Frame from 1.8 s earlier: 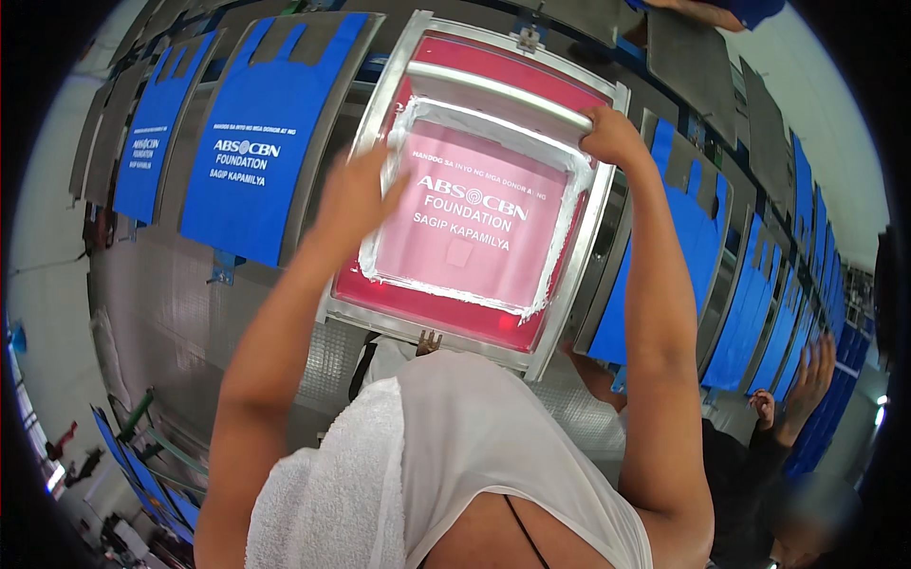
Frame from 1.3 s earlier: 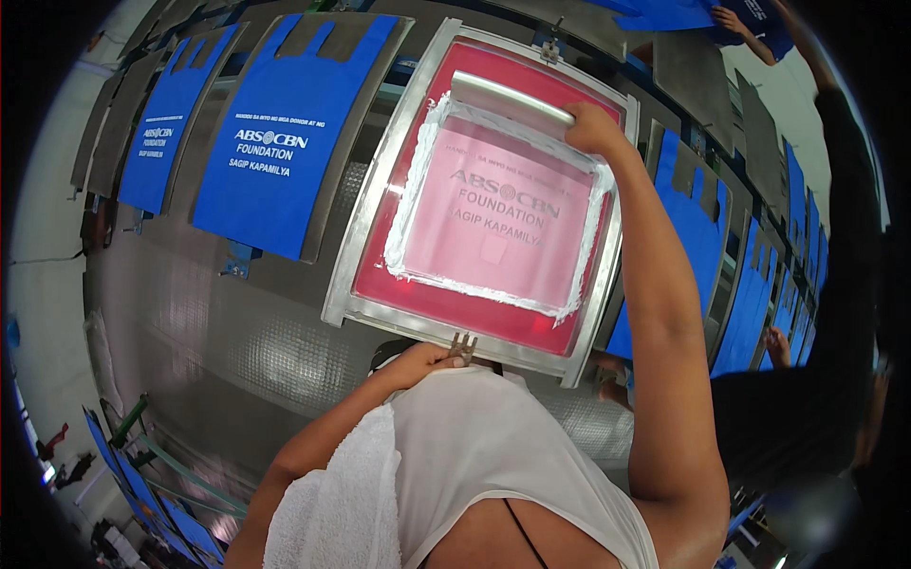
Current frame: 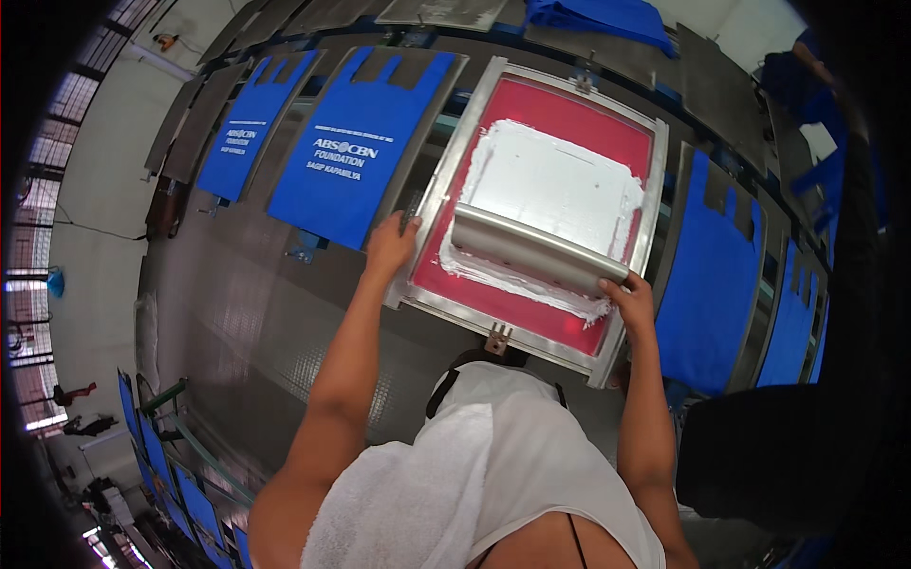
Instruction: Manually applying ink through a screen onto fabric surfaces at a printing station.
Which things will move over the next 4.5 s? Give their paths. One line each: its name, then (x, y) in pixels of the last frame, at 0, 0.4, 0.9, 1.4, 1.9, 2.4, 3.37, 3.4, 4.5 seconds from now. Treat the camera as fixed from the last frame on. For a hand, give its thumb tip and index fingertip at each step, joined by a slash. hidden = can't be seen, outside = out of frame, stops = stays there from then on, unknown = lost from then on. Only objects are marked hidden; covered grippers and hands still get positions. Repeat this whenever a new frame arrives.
aluminum printing screen with red mesh: (538, 216) (534, 212) (541, 217) (609, 244) (621, 249) (617, 257) (625, 239) stops
metal-handled squeegee: (538, 250) (550, 258) (529, 258) (601, 284) (618, 283) (616, 273) (636, 218) stops
left hand: (420, 219)/(408, 216) (428, 227)/(420, 215) (413, 233)/(408, 225) (503, 243)/(495, 232) (524, 254)/(512, 244) (527, 241)/(512, 235) (591, 207)/(600, 191) (588, 209)/(597, 192) (592, 206)/(591, 193)
right hand: (602, 283)/(607, 274) (616, 285)/(621, 274) (593, 284)/(600, 274) (650, 317)/(654, 308) (668, 307)/(670, 298) (665, 301)/(667, 293) (679, 250)/(677, 234) (674, 251)/(673, 235) (673, 244)/(668, 231)

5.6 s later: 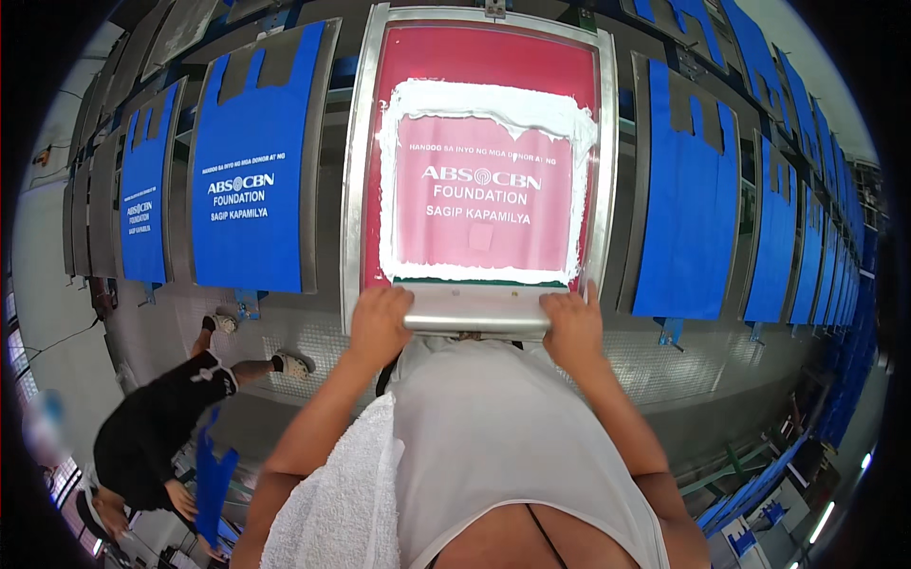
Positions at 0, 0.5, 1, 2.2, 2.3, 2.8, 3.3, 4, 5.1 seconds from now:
aluminum printing screen with red mesh: (481, 171) (481, 171) (475, 171) (480, 185) (484, 183) (496, 180) (527, 190) (528, 199) (529, 181)
metal-handled squeegee: (478, 310) (484, 99) (470, 79) (486, 244) (488, 233) (503, 228) (531, 228) (534, 214) (545, 186)
left hand: (400, 306)/(408, 287) (424, 111)/(411, 88) (469, 354)/(464, 358) (454, 325)/(444, 339) (409, 287)/(398, 288) (370, 243)/(358, 230) (420, 225)/(411, 215) (424, 212)/(413, 204) (485, 182)/(488, 168)
right hand: (559, 314)/(547, 292) (572, 120)/(557, 103) (557, 98)/(542, 77) (570, 269)/(577, 242) (575, 259)/(579, 237) (590, 242)/(590, 226) (598, 245)/(600, 232) (599, 234)/(600, 220) (607, 209)/(602, 193)

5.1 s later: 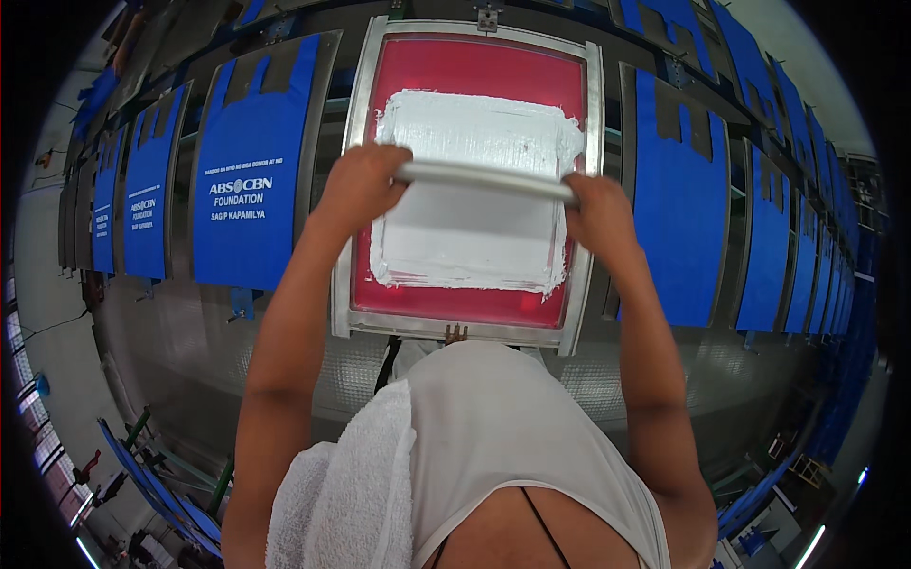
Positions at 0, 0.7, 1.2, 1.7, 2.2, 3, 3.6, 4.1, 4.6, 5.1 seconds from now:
aluminum printing screen with red mesh: (471, 181) (471, 181) (471, 181) (471, 181) (471, 181) (471, 181) (472, 187) (471, 182) (464, 183) (639, 218)
metal-handled squeegee: (484, 182) (470, 294) (480, 129) (473, 231) (465, 310) (481, 89) (458, 128) (449, 282) (460, 235) (655, 273)
left hand: (404, 183)/(405, 165) (397, 309)/(401, 286) (419, 144)/(411, 127) (399, 242)/(405, 217) (391, 306)/(399, 284) (427, 292)/(419, 297) (465, 353)/(462, 369) (463, 339)/(451, 358) (318, 238)/(310, 232) (539, 263)/(524, 245)
right hand: (575, 210)/(567, 189) (554, 319)/(542, 295) (562, 154)/(550, 137) (556, 254)/(543, 232) (552, 316)/(538, 293) (571, 104)/(558, 86) (542, 147)/(521, 123) (535, 302)/(527, 274) (537, 244)/(539, 229) (708, 295)/(709, 278)

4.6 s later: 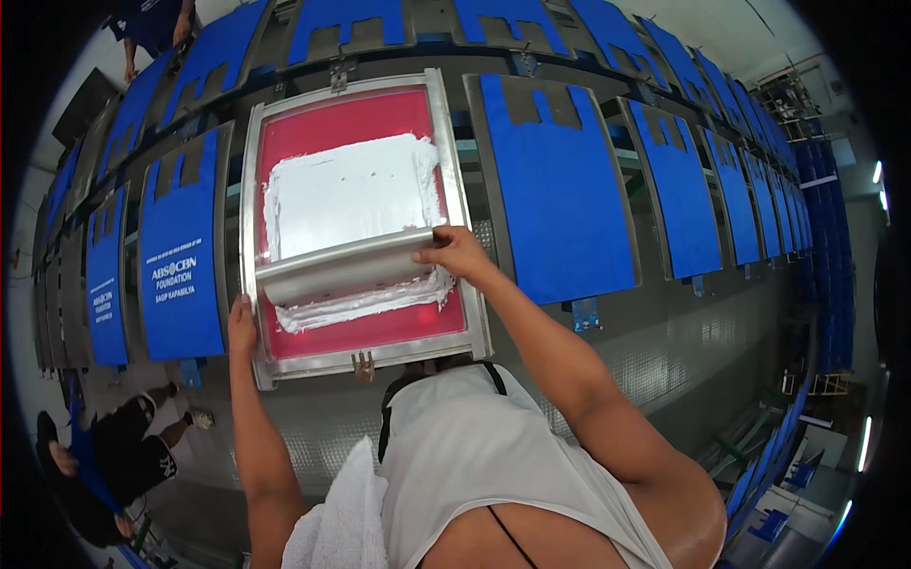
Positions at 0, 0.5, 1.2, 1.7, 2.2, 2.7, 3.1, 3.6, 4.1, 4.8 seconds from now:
aluminum printing screen with red mesh: (359, 228) (531, 210) (550, 220) (547, 210) stops
metal-handled squeegee: (350, 267) (556, 252) (574, 237) (578, 256) (574, 180) (595, 291) (577, 253) (595, 298) (567, 176) (557, 147)
left hand: (243, 297)/(239, 296) (427, 274)/(414, 265) (470, 252)/(453, 247) (499, 263)/(475, 249) (524, 194)/(528, 177) (547, 311)/(549, 289) (528, 274)/(531, 252) (537, 310)/(542, 289) (529, 189)/(516, 174) (522, 156)/(509, 141)
right hand: (420, 257)/(424, 245) (622, 254)/(619, 238) (633, 237)/(627, 224) (639, 258)/(635, 244) (622, 197)/(615, 186) (645, 287)/(634, 274) (628, 257)/(617, 243) (643, 286)/(632, 273) (620, 190)/(607, 178) (610, 157)/(593, 146)

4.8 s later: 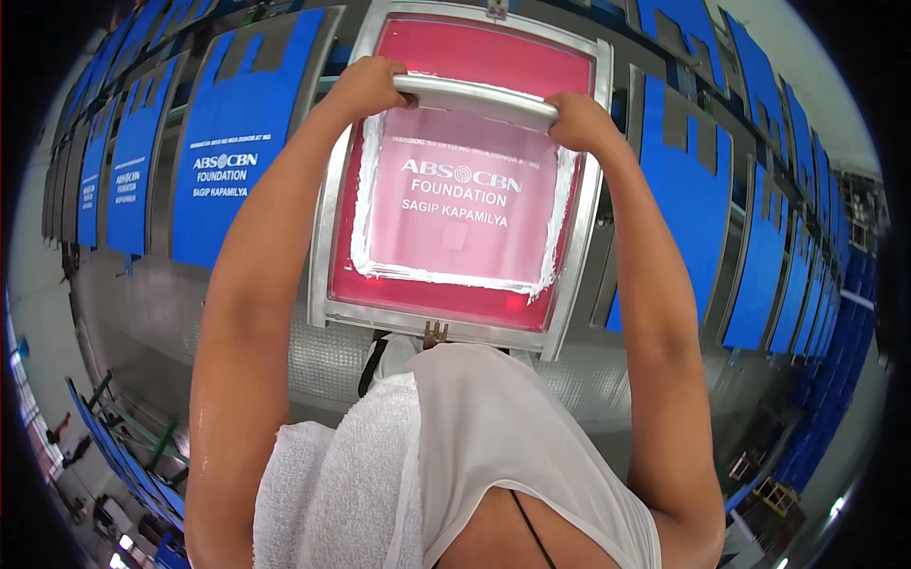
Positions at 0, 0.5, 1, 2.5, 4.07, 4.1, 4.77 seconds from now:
aluminum printing screen with red mesh: (461, 176) (455, 177) (462, 172) (649, 236) (666, 237) stops
metal-handled squeegee: (474, 98) (464, 78) (438, 184) (657, 293) (690, 255) (689, 239) (653, 328)
left hand: (411, 104)/(403, 84) (435, 350)/(435, 358) (444, 347)/(437, 368) (548, 270)/(533, 250) (652, 244)/(659, 231) (648, 229)/(656, 217) (608, 338)/(616, 322)
right hand: (560, 127)/(545, 108) (553, 102)/(534, 81) (522, 214)/(502, 183) (707, 321)/(709, 306) (721, 278)/(719, 262) (721, 266)/(719, 250) (691, 346)/(688, 329)

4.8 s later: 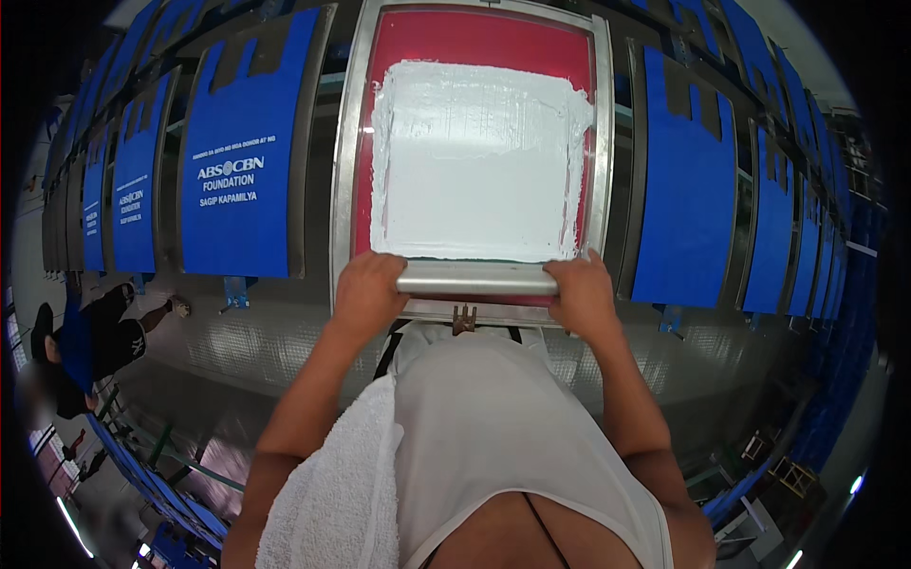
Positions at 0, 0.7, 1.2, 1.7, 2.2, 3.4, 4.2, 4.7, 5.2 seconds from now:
aluminum printing screen with red mesh: (475, 156) (475, 156) (475, 156) (475, 156) (475, 156) (463, 163) (588, 175) (656, 206) (652, 214)
metal-handled squeegee: (475, 279) (475, 231) (482, 90) (477, 178) (477, 52) (451, 269) (609, 238) (678, 251) (674, 241)
left hand: (401, 295)/(401, 273) (390, 241)/(390, 214) (418, 105)/(407, 87) (404, 192)/(407, 167) (396, 176)/(377, 161) (461, 323)/(457, 342) (454, 247)/(438, 228) (583, 255)/(565, 239) (581, 241)/(558, 226)
right hand: (565, 302)/(553, 277) (570, 244)/(554, 220) (569, 125)/(557, 108) (564, 204)/(551, 184) (576, 72)/(558, 58) (544, 286)/(540, 259) (675, 261)/(675, 240) (725, 269)/(724, 254) (720, 263)/(719, 248)

